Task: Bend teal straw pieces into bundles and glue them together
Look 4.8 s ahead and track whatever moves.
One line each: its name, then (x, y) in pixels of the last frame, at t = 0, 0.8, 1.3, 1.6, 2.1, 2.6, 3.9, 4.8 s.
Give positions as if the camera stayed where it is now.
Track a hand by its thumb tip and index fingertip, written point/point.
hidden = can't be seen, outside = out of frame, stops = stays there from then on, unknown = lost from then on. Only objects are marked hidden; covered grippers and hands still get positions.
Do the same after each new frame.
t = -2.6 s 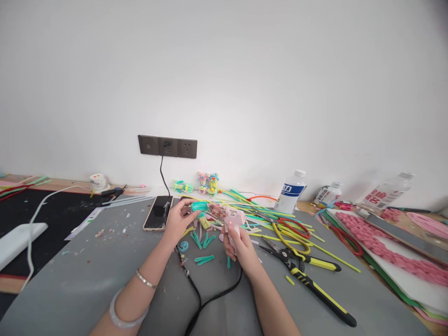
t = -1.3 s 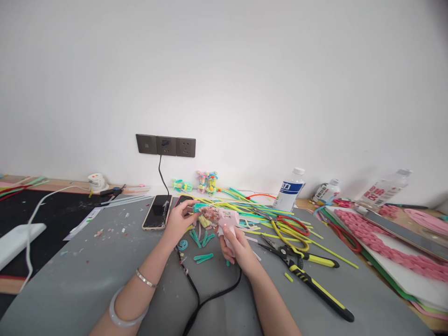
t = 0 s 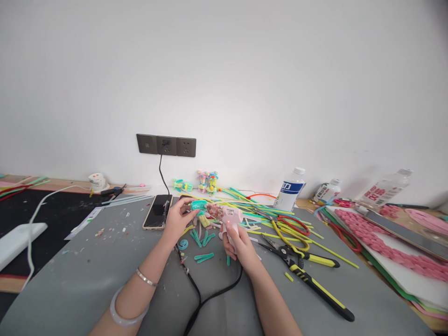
pink hot glue gun: (228, 218) (231, 220) (238, 215) (196, 203) (103, 240) (112, 243) stops
teal straw bundle: (198, 204) (199, 206) (199, 205) (202, 209) (206, 216) (206, 214) (204, 211) (210, 218)
folded teal straw piece: (204, 257) (204, 257) (204, 257) (204, 257) (204, 257) (204, 257) (204, 257) (222, 212)
right hand: (226, 222)/(221, 233) (228, 221)/(222, 230) (235, 218)/(230, 225) (193, 226)/(203, 196) (104, 262)/(115, 223) (170, 253)/(170, 254) (221, 235)/(228, 239) (222, 213)/(225, 218)

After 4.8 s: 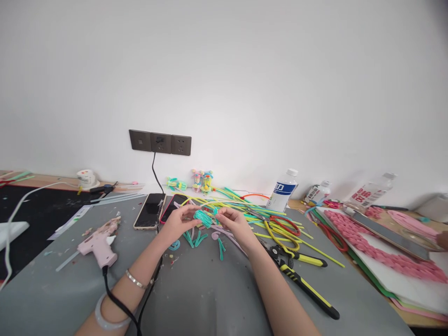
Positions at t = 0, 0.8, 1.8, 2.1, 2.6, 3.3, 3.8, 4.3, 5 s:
folded teal straw piece: (215, 213) (211, 218) (218, 214) (220, 225) (216, 219) (217, 213) (213, 214) (211, 214) (208, 218)
right hand: (215, 213)/(218, 218) (211, 218)/(214, 223) (216, 215)/(216, 208) (218, 214)/(221, 219) (218, 216)/(224, 221) (219, 215)/(216, 215) (215, 216)/(217, 219) (213, 218)/(217, 222) (210, 221)/(211, 217)

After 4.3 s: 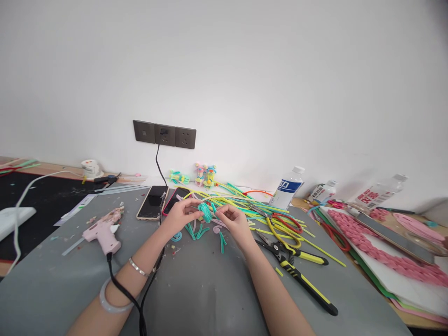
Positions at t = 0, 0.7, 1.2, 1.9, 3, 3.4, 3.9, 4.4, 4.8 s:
right hand: (215, 211)/(219, 216) (212, 214)/(213, 211) (212, 215)/(215, 213) (213, 215)/(210, 214) (223, 206)/(221, 205) (217, 212)/(216, 215) stops

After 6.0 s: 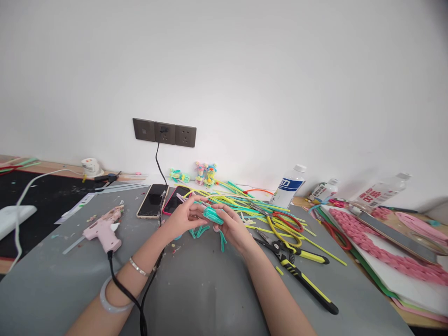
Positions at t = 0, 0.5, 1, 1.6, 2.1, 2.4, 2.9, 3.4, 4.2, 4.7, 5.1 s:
teal straw bundle: (213, 216) (217, 212) (211, 220) (209, 210) (209, 209) (208, 211) (206, 208) (207, 210) stops
left hand: (209, 223)/(208, 204) (206, 210)/(205, 207) (210, 225)/(210, 214) (205, 210)/(206, 206) (204, 213)/(204, 206) (205, 214)/(205, 209) (205, 209)/(201, 207) (206, 208)/(204, 208) (206, 214)/(204, 210) stops

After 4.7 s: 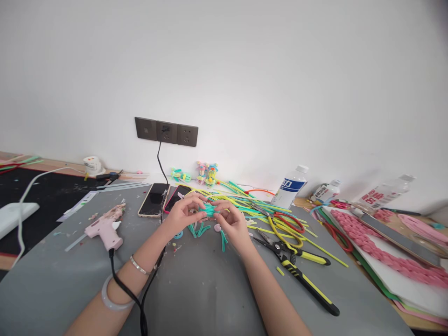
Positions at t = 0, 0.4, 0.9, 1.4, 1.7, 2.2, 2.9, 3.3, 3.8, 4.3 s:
left hand: (207, 214)/(204, 211) (206, 213)/(205, 210) (196, 199)/(193, 202) (191, 192)/(189, 194) (192, 192)/(187, 193) (195, 194)/(192, 193) (209, 212)/(210, 203) (208, 212)/(210, 206) (208, 213)/(208, 206) (205, 209)/(204, 202)
right hand: (216, 214)/(216, 212) (215, 213)/(216, 208) (216, 212)/(218, 209) (218, 211)/(220, 209) (220, 211)/(220, 209) (220, 210)/(221, 208) (214, 214)/(214, 212) (213, 216)/(213, 218) (213, 215)/(215, 208) (222, 208)/(226, 209)

